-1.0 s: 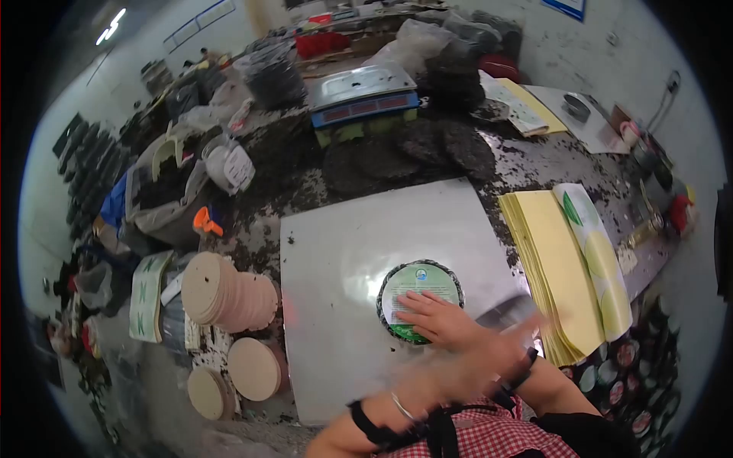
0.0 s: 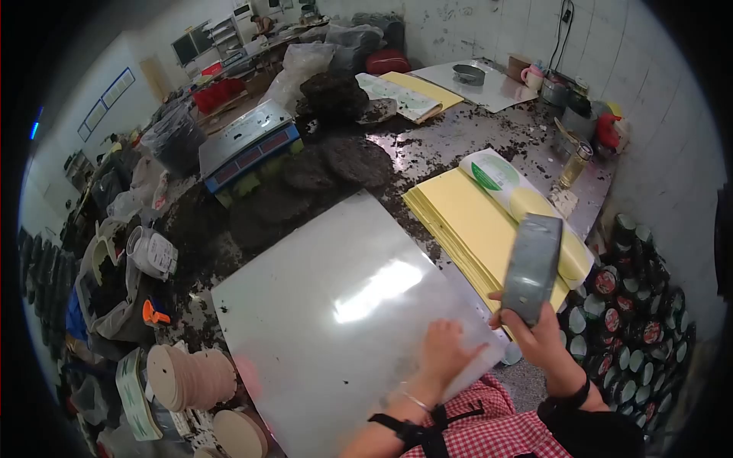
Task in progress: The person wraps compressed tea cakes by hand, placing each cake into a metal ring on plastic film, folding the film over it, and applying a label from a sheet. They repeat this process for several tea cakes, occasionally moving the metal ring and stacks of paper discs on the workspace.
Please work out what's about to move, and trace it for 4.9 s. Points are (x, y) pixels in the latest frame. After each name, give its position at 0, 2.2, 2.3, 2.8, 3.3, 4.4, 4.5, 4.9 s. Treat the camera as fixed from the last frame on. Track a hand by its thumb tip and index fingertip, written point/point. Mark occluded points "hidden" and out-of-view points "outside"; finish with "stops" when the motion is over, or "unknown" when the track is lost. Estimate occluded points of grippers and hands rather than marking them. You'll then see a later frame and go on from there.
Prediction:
metal ring mold: (533, 268) (328, 329) stops
clear plastic film sheet: (355, 326) (338, 327) stops
plain cardboard disc: (237, 435) (237, 435) (240, 436) (236, 379) hidden hidden hidden hidden
dark tea cake: (364, 160) hidden (363, 158) (413, 153) (321, 326) (323, 323) (309, 314) hidden
dark tea cake: (314, 167) (314, 167) (314, 167) (314, 167) (314, 167) (329, 161) (333, 128) (327, 316)

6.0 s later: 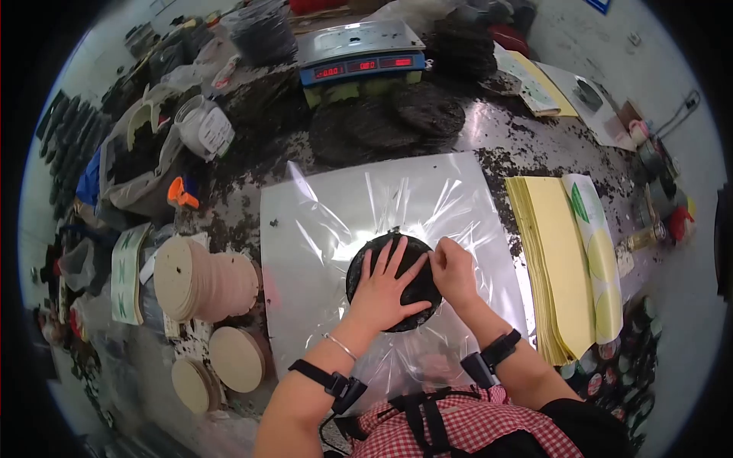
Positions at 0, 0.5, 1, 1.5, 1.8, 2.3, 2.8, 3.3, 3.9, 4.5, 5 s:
clear plastic film sheet: (395, 284) (408, 279) (385, 276) (411, 261) (399, 264) (405, 300) (393, 293) (379, 291) (375, 302) (383, 303) (390, 305)
dark tea cake: (394, 282) (397, 277) (394, 276) (392, 283) (393, 289) (402, 299) (393, 293) (382, 291) (377, 302) (388, 291) (390, 305)
round green and white label: (581, 203) (581, 203) (581, 203) (581, 203) (581, 203) (581, 203) (581, 203) (581, 203) (586, 200) (394, 287) (382, 296)
left hand: (426, 305)/(423, 256) (425, 306)/(423, 257) (420, 397)/(403, 363) (402, 282)/(398, 269) (409, 262)/(388, 270) (383, 288)/(382, 259) (391, 300)/(393, 270) (397, 304)/(400, 266) (398, 304)/(396, 266) (411, 306)/(410, 277) (377, 343)/(376, 310)
right hand: (427, 255)/(438, 250) (492, 364)/(493, 361) (412, 334)/(395, 311) (433, 296)/(447, 273) (403, 284)/(414, 240) (393, 315)/(392, 290) (397, 297)/(391, 265) (408, 309)/(407, 299) (587, 209)/(589, 207) (417, 336)/(418, 289) (376, 295)/(369, 256)

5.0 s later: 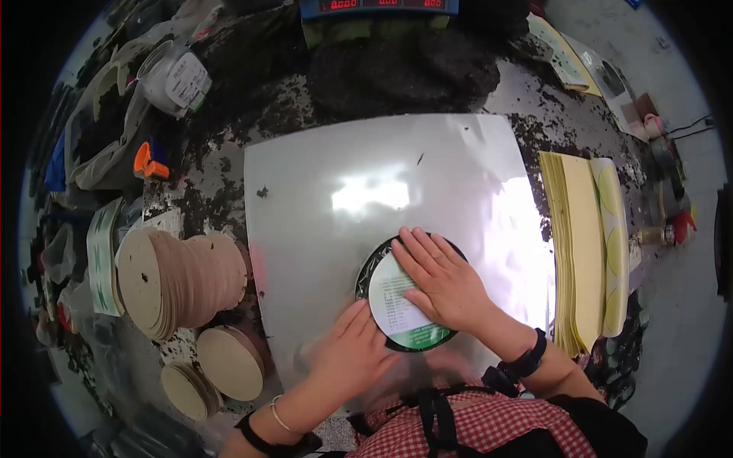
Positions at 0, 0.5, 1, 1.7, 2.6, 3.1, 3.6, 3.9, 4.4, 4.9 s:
metal ring mold: (412, 292) (405, 307) (549, 413) (629, 340) (435, 270) stops
clear plastic film sheet: (412, 292) (412, 292) (417, 311) hidden hidden hidden hidden hidden hidden hidden
dark tea cake: (412, 292) (412, 292) (417, 311) hidden hidden hidden hidden hidden hidden hidden
round green and white label: (415, 298) (406, 318) (434, 335) hidden hidden hidden hidden hidden hidden hidden
clear plastic film sheet: hidden hidden (447, 303) (470, 295) (409, 257) stops
cardboard disc with red printed face: (229, 363) (229, 363) (229, 363) (229, 363) (230, 364) (229, 365) (227, 368) (348, 367) (507, 350) hidden
plain cardboard disc: hidden hidden hidden hidden hidden hidden hidden (229, 372) (229, 372) (424, 261)
dark tea cake: (456, 63) (456, 63) (456, 63) (456, 63) (456, 63) (456, 63) (462, 62) (487, 70) (609, 167) (569, 217)
left hand: (402, 348)/(401, 309) (347, 281)/(363, 264) (427, 323)/(406, 305) (511, 307)/(508, 311) (261, 383)/(220, 384) unknown
right hand: (403, 293)/(396, 244) (386, 358)/(365, 325) (525, 391)/(501, 384) (586, 370)/(586, 350) (527, 338)/(547, 311) unknown

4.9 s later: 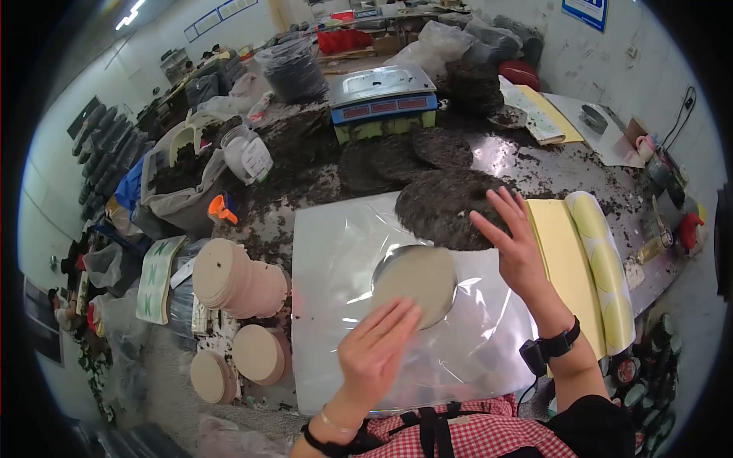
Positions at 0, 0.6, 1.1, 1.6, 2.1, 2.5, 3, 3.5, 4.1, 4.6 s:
clear plastic film sheet: (407, 298) (407, 298) (407, 298) (407, 298) (407, 298) (407, 298) (407, 298) (416, 288) (409, 277) (418, 278)
dark tea cake: (456, 210) (415, 270) (413, 283) (407, 251) hidden hidden hidden hidden hidden hidden
dark tea cake: (441, 148) (441, 148) (441, 148) (429, 143) (418, 283) (415, 286) (416, 287) (412, 287) (414, 290) (414, 294)
left hand: (414, 330)/(424, 306) (411, 305)/(386, 254) (411, 316)/(404, 266) (353, 245)/(340, 231) (424, 294)/(417, 252) (434, 302)/(431, 264) (440, 311)/(438, 272) (437, 339)/(435, 311) (416, 294)/(403, 287) (424, 278)/(409, 289)
right hand: (502, 235)/(472, 215) (441, 328)/(419, 298) (424, 310)/(416, 266) (455, 157)/(443, 138) (447, 324)/(422, 310) (437, 315)/(440, 297) (489, 319)/(510, 292) (448, 376)/(438, 358) (427, 335)/(434, 313) (435, 280)/(436, 251)

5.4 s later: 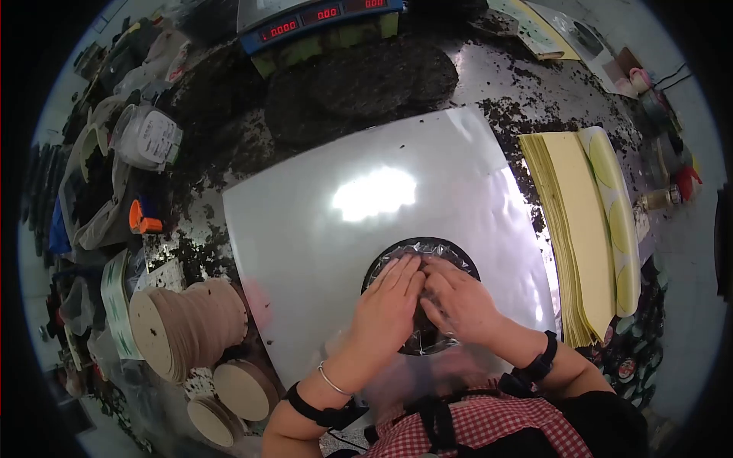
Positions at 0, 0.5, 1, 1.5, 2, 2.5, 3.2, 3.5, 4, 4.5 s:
metal ring mold: (421, 297) (421, 297) (421, 297) (421, 297) (421, 297) (421, 297) (421, 297) (421, 297) (420, 323) (569, 431)
clear plastic film sheet: (421, 297) (382, 275) (379, 276) (377, 277) (381, 275) (387, 278) (417, 285) (419, 292) (419, 292) (450, 300)
dark tea cake: (421, 297) (408, 288) (408, 291) (401, 287) (397, 283) (394, 283) (417, 285) (419, 292) (419, 292) (450, 300)
round green and white label: hidden hidden (637, 282) (637, 282) (639, 284) (668, 296) (422, 303) (412, 313) (421, 349) (493, 363)
left hand: (409, 302)/(421, 272) (427, 303)/(428, 259) (424, 295)/(437, 256) (422, 309)/(434, 265) (422, 311)/(436, 267) (426, 310)/(445, 263) (399, 286)/(430, 266) (415, 373)/(404, 335) (351, 289)/(376, 271) (508, 348)/(499, 328)
right hand: (424, 314)/(423, 283) (601, 300)/(613, 281) (633, 290)/(636, 284) (651, 311)/(650, 308) (615, 304)/(621, 294) (664, 309)/(661, 305) (440, 346)/(436, 292) (401, 311)/(378, 275) (431, 389)/(400, 372) (541, 396)/(528, 404)

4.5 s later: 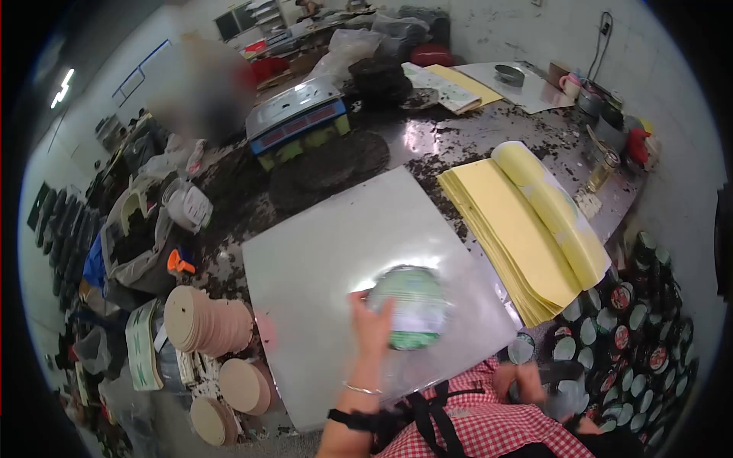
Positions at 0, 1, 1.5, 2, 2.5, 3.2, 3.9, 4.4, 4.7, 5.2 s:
metal ring mold: (561, 404) (359, 281) (359, 281) (359, 281) (359, 281) (359, 281) (359, 281) (359, 281) (359, 281) hidden
clear plastic film sheet: (372, 292) (355, 278) (357, 299) (368, 294) stops
plain cardboard disc: (240, 385) (240, 385) (240, 385) (240, 385) (236, 368) (227, 334) hidden hidden hidden hidden
dark tea cake: (332, 160) (332, 160) (332, 160) (332, 160) (332, 160) (325, 164) (351, 281) (354, 275) (352, 275) hidden
dark tea cake: hidden hidden hidden hidden hidden hidden (320, 166) (320, 166) (317, 167) (353, 270)
left hand: (422, 300)/(408, 284) (440, 284)/(440, 259) (351, 390)/(320, 374) (254, 384)/(241, 388) unknown
right hand: (506, 370)/(497, 384) (375, 343)/(364, 326) (435, 338)/(422, 312) (584, 201)/(596, 191) unknown

